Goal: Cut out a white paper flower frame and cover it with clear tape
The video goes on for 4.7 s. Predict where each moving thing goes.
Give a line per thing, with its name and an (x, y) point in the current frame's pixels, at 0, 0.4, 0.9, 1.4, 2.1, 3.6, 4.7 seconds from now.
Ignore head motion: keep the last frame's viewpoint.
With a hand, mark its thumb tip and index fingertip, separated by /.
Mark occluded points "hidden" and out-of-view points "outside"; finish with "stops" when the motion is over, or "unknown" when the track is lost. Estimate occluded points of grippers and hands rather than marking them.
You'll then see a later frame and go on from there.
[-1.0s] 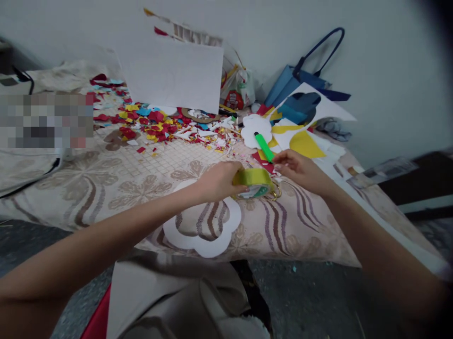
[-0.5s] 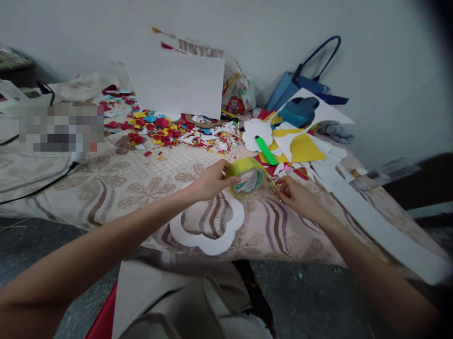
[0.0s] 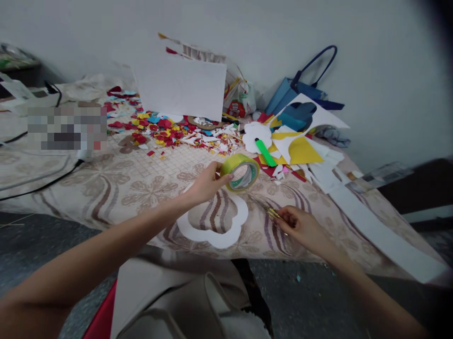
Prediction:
yellowish roll of clear tape: (239, 173) (238, 172) (239, 174) (236, 172) (232, 166) (256, 168) (248, 213)
gold-handled scissors: (271, 212) (267, 215) (250, 206) (249, 205) (264, 199) hidden (274, 197)
left hand: (231, 175)/(226, 173) (229, 176)/(226, 174) (230, 177)/(226, 174) (227, 174)/(223, 173) (223, 169)/(220, 171) (238, 189)/(237, 197) (180, 205)/(175, 214)
right hand: (275, 219)/(278, 220) (268, 227)/(271, 218) (251, 215)/(257, 210) (248, 209)/(252, 208) (263, 202)/(267, 207) (266, 173)/(263, 173) (257, 208)/(256, 201)

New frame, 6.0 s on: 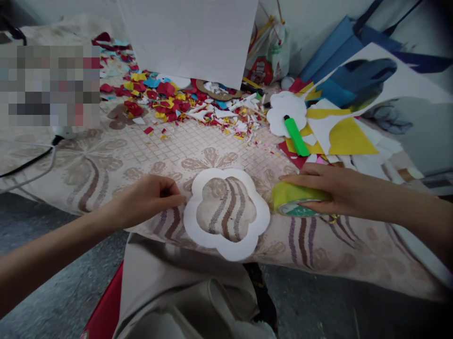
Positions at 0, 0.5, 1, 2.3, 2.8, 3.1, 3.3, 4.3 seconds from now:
yellowish roll of clear tape: (299, 199) (297, 200) (293, 200) (282, 204) (279, 206) (281, 206) (282, 206) (287, 206)
left hand: (188, 200)/(175, 208) (188, 201)/(181, 208) (188, 200)/(181, 208) (186, 201)/(180, 206) (187, 201)/(180, 207) (179, 196)/(172, 192) (214, 225)/(215, 193) (281, 255)/(263, 203)
right hand: (300, 203)/(279, 184) (293, 203)/(277, 194) (289, 200)/(279, 196) (276, 203)/(274, 198) (272, 205)/(271, 199) (273, 204)/(271, 198) (273, 203)/(271, 198) (275, 206)/(269, 199)

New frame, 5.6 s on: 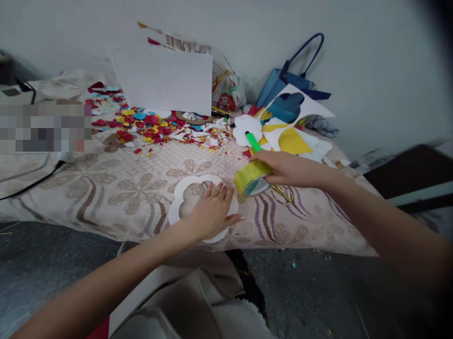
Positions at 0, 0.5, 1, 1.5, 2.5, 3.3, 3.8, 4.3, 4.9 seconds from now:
yellowish roll of clear tape: (253, 179) (243, 179) (242, 173) (240, 171) (234, 163) (230, 157) (268, 163) (265, 171) (279, 170)
gold-handled scissors: (282, 192) (282, 192) (283, 191) (262, 215) (252, 201) (284, 189) (260, 184) stops
left hand: (242, 216)/(232, 191) (240, 183)/(230, 182) (237, 172)/(228, 177) (238, 167)/(228, 174) (230, 158)/(223, 168) (220, 152)/(219, 162) (251, 157)/(244, 157) (242, 187)/(243, 196) (186, 179)/(180, 188)
right hand: (266, 177)/(251, 165) (276, 178)/(281, 176) (286, 201)/(286, 196) (259, 221)/(267, 215) (249, 206)/(256, 204) (286, 193)/(288, 193) (269, 166)/(267, 163) (263, 179)/(261, 174) (284, 175)/(287, 154)

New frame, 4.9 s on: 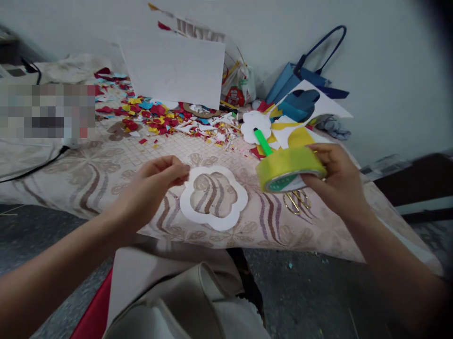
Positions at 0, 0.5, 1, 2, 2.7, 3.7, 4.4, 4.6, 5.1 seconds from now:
yellowish roll of clear tape: (291, 169) (281, 213) (256, 229) (258, 176) (253, 178) (245, 177) stops
left hand: (193, 172)/(187, 181) (180, 208)/(170, 221) (173, 200)/(168, 213) (161, 164)/(156, 173) (169, 175)/(162, 185) (169, 177)/(163, 186) (168, 175)/(162, 184) (167, 176)/(162, 185) (167, 181)/(161, 191)
right hand: (296, 175)/(301, 153) (285, 213)/(279, 191) (259, 216)/(256, 206) (263, 176)/(257, 161) (247, 182)/(244, 183) (243, 182)/(243, 183) (240, 181)/(240, 183) (241, 182)/(240, 184) (244, 184)/(241, 187)

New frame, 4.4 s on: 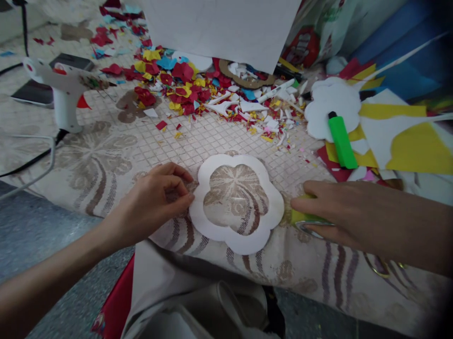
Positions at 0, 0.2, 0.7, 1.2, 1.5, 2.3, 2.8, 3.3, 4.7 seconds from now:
yellowish roll of clear tape: (313, 214) (313, 213) (314, 218) (315, 221) (317, 219) (317, 214) (308, 214) (296, 217) (304, 228)
left hand: (195, 195)/(186, 208) (194, 196)/(185, 209) (193, 205)/(185, 218) (188, 220)/(185, 230) (190, 205)/(186, 217) (190, 204)/(185, 215) (190, 204)/(184, 214) (188, 206)/(183, 215) (242, 265)/(240, 218)
right hand: (308, 219)/(306, 221) (309, 219)/(306, 222) (314, 225)/(307, 227) (320, 228)/(302, 228) (315, 221)/(306, 221) (307, 218)/(307, 218) (302, 216)/(293, 214) (296, 213)/(285, 214) (292, 221)/(269, 205)

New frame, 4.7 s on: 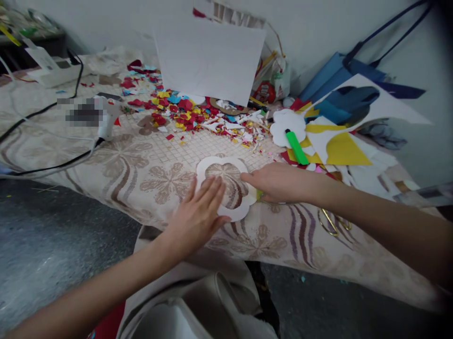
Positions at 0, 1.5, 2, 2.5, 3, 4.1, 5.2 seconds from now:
yellowish roll of clear tape: (269, 195) (287, 185) (297, 178) (292, 174) (282, 159) (270, 151) (267, 150)
gold-handled scissors: (333, 220) (333, 220) (333, 220) (333, 220) (329, 209) (282, 207) (273, 197)
left hand: (228, 216)/(226, 189) (261, 212)/(263, 196) (262, 216)/(263, 197) (282, 182)/(278, 153) (275, 159)/(264, 157) (264, 151)/(257, 155) (260, 152)/(252, 156)
right hand: (261, 191)/(247, 183) (300, 191)/(291, 171) (309, 182)/(289, 160) (304, 172)/(278, 157) (326, 211)/(337, 211) (279, 212)/(286, 209) (272, 199)/(277, 199)

